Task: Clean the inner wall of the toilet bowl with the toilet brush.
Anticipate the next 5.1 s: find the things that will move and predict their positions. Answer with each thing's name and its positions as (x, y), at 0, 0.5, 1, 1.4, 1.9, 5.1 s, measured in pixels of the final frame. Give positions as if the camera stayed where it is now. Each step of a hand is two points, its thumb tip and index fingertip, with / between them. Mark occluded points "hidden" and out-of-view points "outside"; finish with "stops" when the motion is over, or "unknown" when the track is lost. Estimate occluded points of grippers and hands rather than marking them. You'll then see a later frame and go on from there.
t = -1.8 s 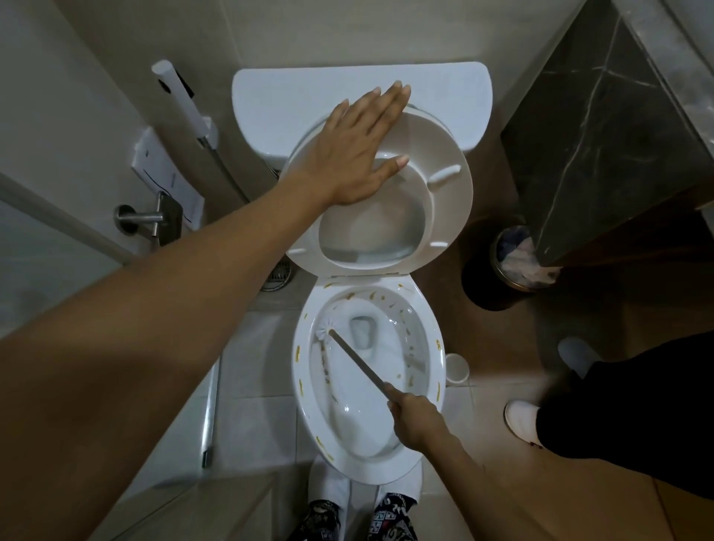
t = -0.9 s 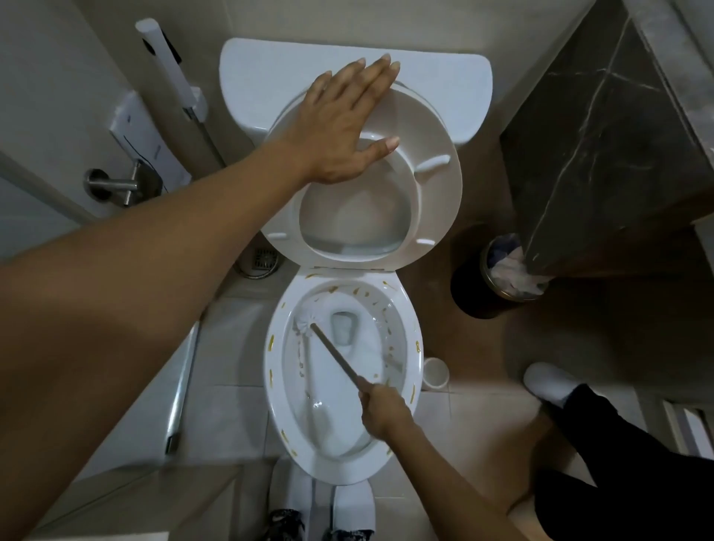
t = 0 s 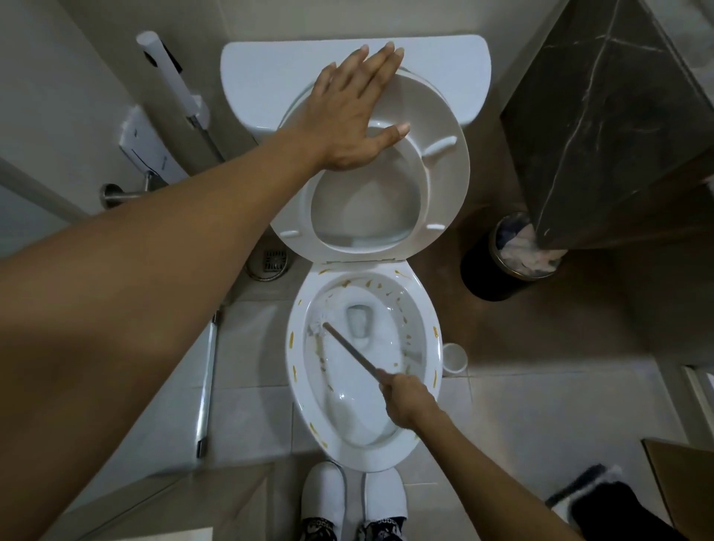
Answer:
toilet brush with white bristles and gray handle: (354, 352) (353, 369) (361, 363) (354, 362) (359, 380) (395, 374)
right hand: (383, 379)/(379, 372) (386, 399)/(378, 385) (391, 394)/(387, 385) (386, 390)/(381, 380) (393, 402)/(386, 397) (430, 386)/(427, 381)

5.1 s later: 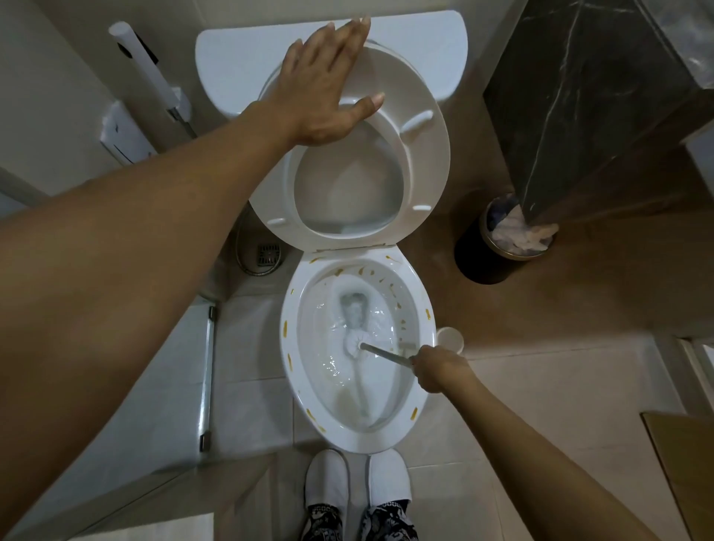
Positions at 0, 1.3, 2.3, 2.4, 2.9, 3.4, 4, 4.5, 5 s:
toilet brush with white bristles and gray handle: (387, 355) (356, 346) (355, 358) (354, 352) (350, 328) (352, 325) (386, 312) (358, 314) (367, 312)
right hand: (421, 364)/(419, 360) (387, 357)/(382, 370) (391, 364)/(383, 361) (391, 358)/(382, 356) (381, 348)/(381, 343) (379, 345)/(381, 343) (410, 343)/(404, 337) (382, 341)/(381, 337) (392, 339)/(389, 337)

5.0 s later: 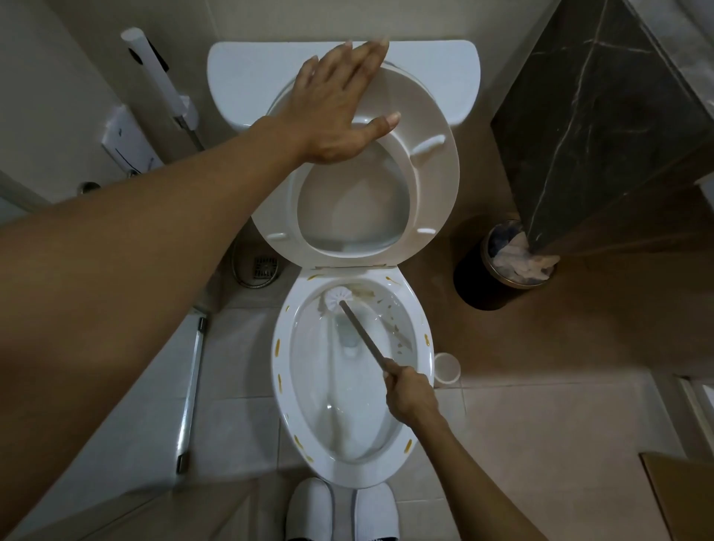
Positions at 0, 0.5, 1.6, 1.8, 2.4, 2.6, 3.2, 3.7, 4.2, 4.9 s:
toilet brush with white bristles and gray handle: (365, 336) (384, 340) (353, 364) (351, 373) (356, 371) (358, 372) (398, 406) (415, 388) (416, 396) (411, 398)
right hand: (390, 367)/(387, 363) (402, 373)/(400, 365) (387, 378)/(379, 373) (389, 380)/(381, 374) (397, 373)/(387, 377) (400, 384)/(390, 377) (440, 384)/(432, 384) (457, 372)/(470, 386) (454, 404)/(454, 405) (441, 417)/(442, 413)

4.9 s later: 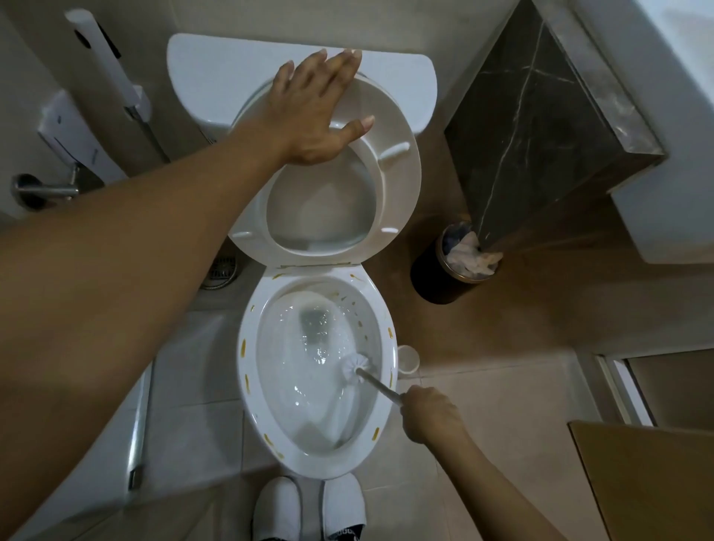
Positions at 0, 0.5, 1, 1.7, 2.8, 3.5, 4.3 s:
toilet brush with white bristles and gray handle: (380, 387) (383, 391) (391, 400) (384, 356) (353, 335) (365, 336) (344, 333)
right hand: (409, 402)/(409, 398) (416, 408)/(416, 402) (425, 410)/(425, 405) (408, 386)/(411, 385) (372, 359)/(374, 355) (390, 361)/(391, 358) (372, 371)/(366, 357)

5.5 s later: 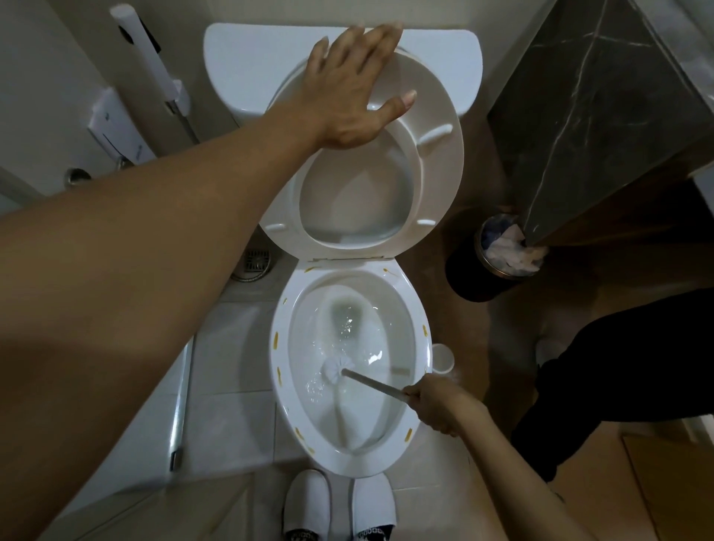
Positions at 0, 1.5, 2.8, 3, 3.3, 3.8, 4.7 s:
toilet brush with white bristles and gray handle: (376, 385) (395, 368) (413, 327) (415, 335) (423, 350) (402, 327) (357, 330)
right hand: (410, 390)/(405, 394) (429, 374)/(427, 379) (444, 354)/(440, 348) (445, 357)/(444, 360) (452, 373)/(448, 371) (427, 355)/(424, 353) (389, 361)/(385, 356)

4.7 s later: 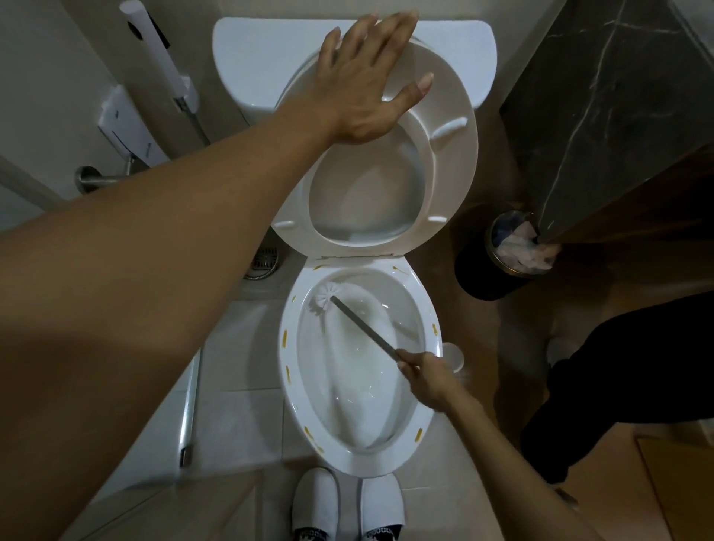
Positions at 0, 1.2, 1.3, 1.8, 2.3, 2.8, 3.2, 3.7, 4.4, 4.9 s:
toilet brush with white bristles and gray handle: (367, 329) (367, 340) (366, 333) (368, 343) (371, 382) (369, 373) (393, 403) (405, 373) (434, 364) (428, 310)
right hand: (400, 361)/(395, 355) (410, 357)/(403, 354) (406, 356)/(402, 353) (408, 358)/(406, 359) (413, 375)/(405, 372) (415, 378)/(409, 377) (438, 387)/(432, 384) (445, 371)/(447, 371) (480, 350)/(478, 354) (468, 323)/(467, 323)

